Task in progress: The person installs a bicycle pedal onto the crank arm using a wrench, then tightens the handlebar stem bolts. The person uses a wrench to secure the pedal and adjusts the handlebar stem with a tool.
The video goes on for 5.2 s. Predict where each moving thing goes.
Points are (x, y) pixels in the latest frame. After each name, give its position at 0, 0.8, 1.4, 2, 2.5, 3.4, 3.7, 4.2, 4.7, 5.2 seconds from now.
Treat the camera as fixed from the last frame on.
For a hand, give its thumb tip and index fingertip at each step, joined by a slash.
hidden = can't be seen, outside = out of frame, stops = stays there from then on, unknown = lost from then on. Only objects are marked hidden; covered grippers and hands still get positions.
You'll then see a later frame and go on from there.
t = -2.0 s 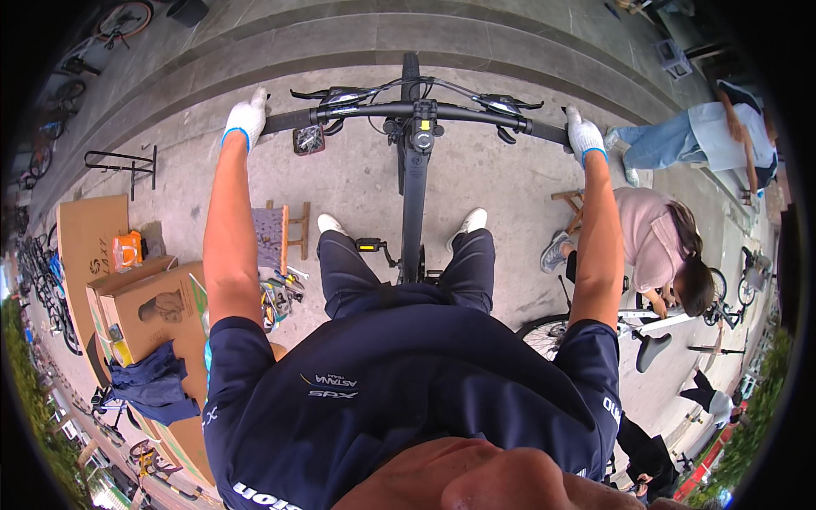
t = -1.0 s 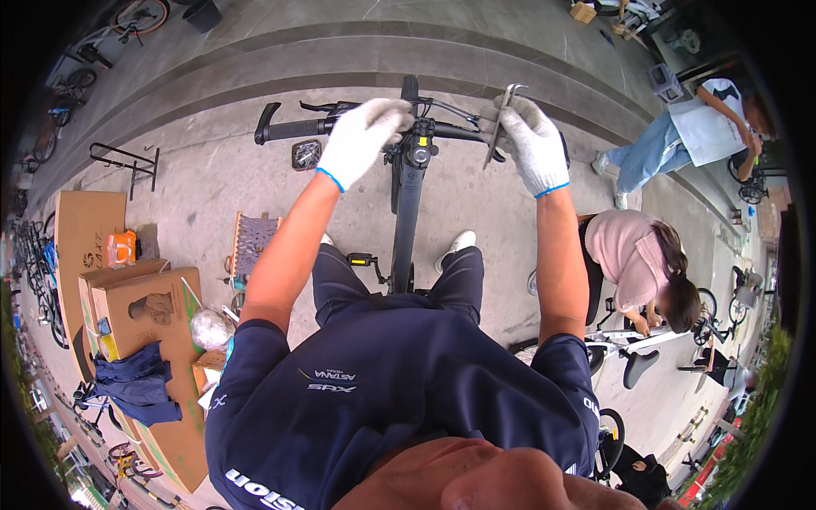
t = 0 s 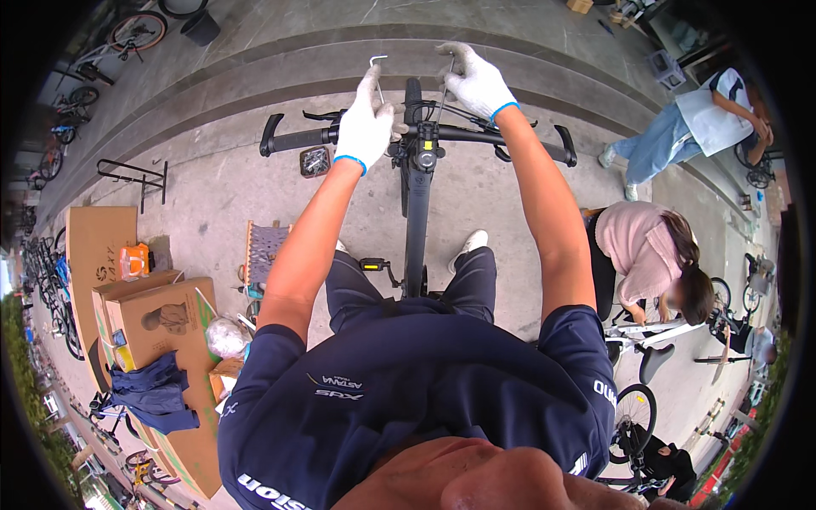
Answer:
dark steel hex key: (446, 82) (440, 95) (440, 89) (441, 83) (434, 79) (425, 89) (435, 91) (424, 90) stops
left hand: (384, 110)/(378, 79) (435, 106)/(423, 100) (442, 115)/(431, 114) (440, 116)/(429, 112) (433, 106)/(429, 107) (432, 115)/(427, 114) (433, 115)/(426, 112) (427, 112)/(415, 111) stops
right hand: (447, 75)/(440, 51) (432, 53)/(433, 66) (428, 61)/(432, 57) (434, 49)/(423, 61) (430, 50)/(430, 54) (415, 64)/(411, 59) (418, 55)/(419, 60) (420, 61)/(407, 52) (418, 58)/(408, 58) (409, 59)/(423, 63)

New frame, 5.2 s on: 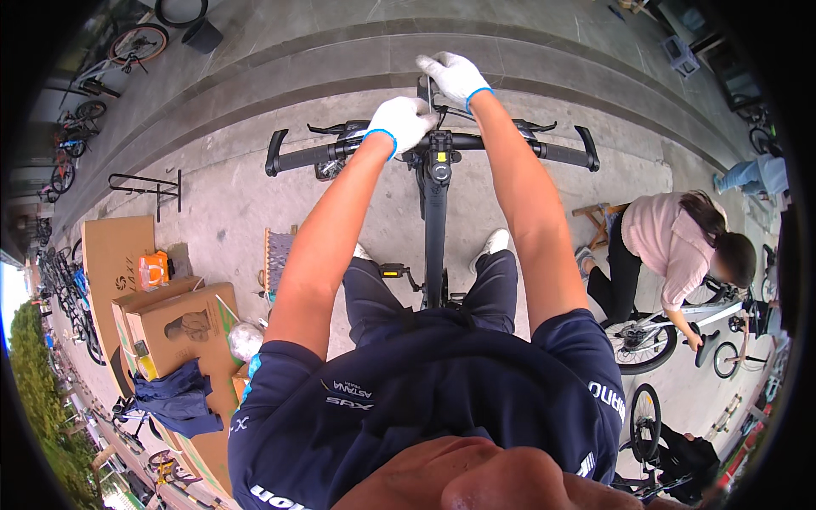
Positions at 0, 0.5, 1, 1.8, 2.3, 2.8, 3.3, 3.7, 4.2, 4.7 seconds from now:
bright silver hex key: hidden hidden hidden hidden hidden (409, 75) (423, 85) (417, 81) (257, 115) (269, 115)
left hand: (436, 119)/(426, 117) (438, 117)/(431, 117) (430, 113)/(425, 113) (437, 123)/(435, 119) (443, 136)/(433, 122) (406, 91)/(415, 99) (429, 107)/(429, 106) (423, 102)/(426, 101) (278, 126)/(275, 123) (285, 127)/(283, 124)
right hand: (416, 60)/(432, 63) (420, 58)/(419, 49) (425, 61)/(412, 49) (417, 58)/(422, 69) (423, 60)/(432, 66) (453, 87)/(450, 80) (456, 124)/(460, 118) (459, 124)/(455, 118) (503, 151)/(504, 143) (380, 135)/(383, 124)

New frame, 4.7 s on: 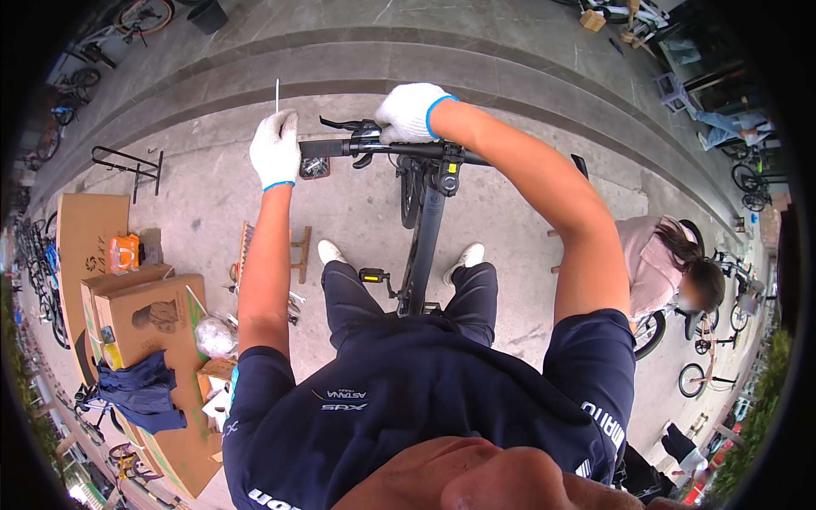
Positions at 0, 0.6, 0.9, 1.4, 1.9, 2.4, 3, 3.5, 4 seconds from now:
bright silver hex key: (278, 102) (443, 100) (459, 123) (468, 119) (466, 124) (466, 121) (467, 124) stops
dark steel hex key: hidden (482, 133) (482, 140) (483, 142) (481, 142) (479, 142) (477, 140) (482, 149) (491, 149)
left hand: (293, 117)/(289, 114) (439, 123)/(437, 118) (454, 137)/(453, 131) (458, 142)/(453, 136) (447, 147)/(451, 142) (453, 145)/(451, 139) (456, 147)/(451, 145) stops
right hand: (389, 139)/(392, 129) (525, 128)/(509, 124) (514, 143)/(497, 139) (512, 147)/(500, 144) (453, 142)/(455, 142) (524, 139)/(503, 137) (520, 141)/(512, 131) (532, 154)/(518, 155) (533, 146)/(518, 155)

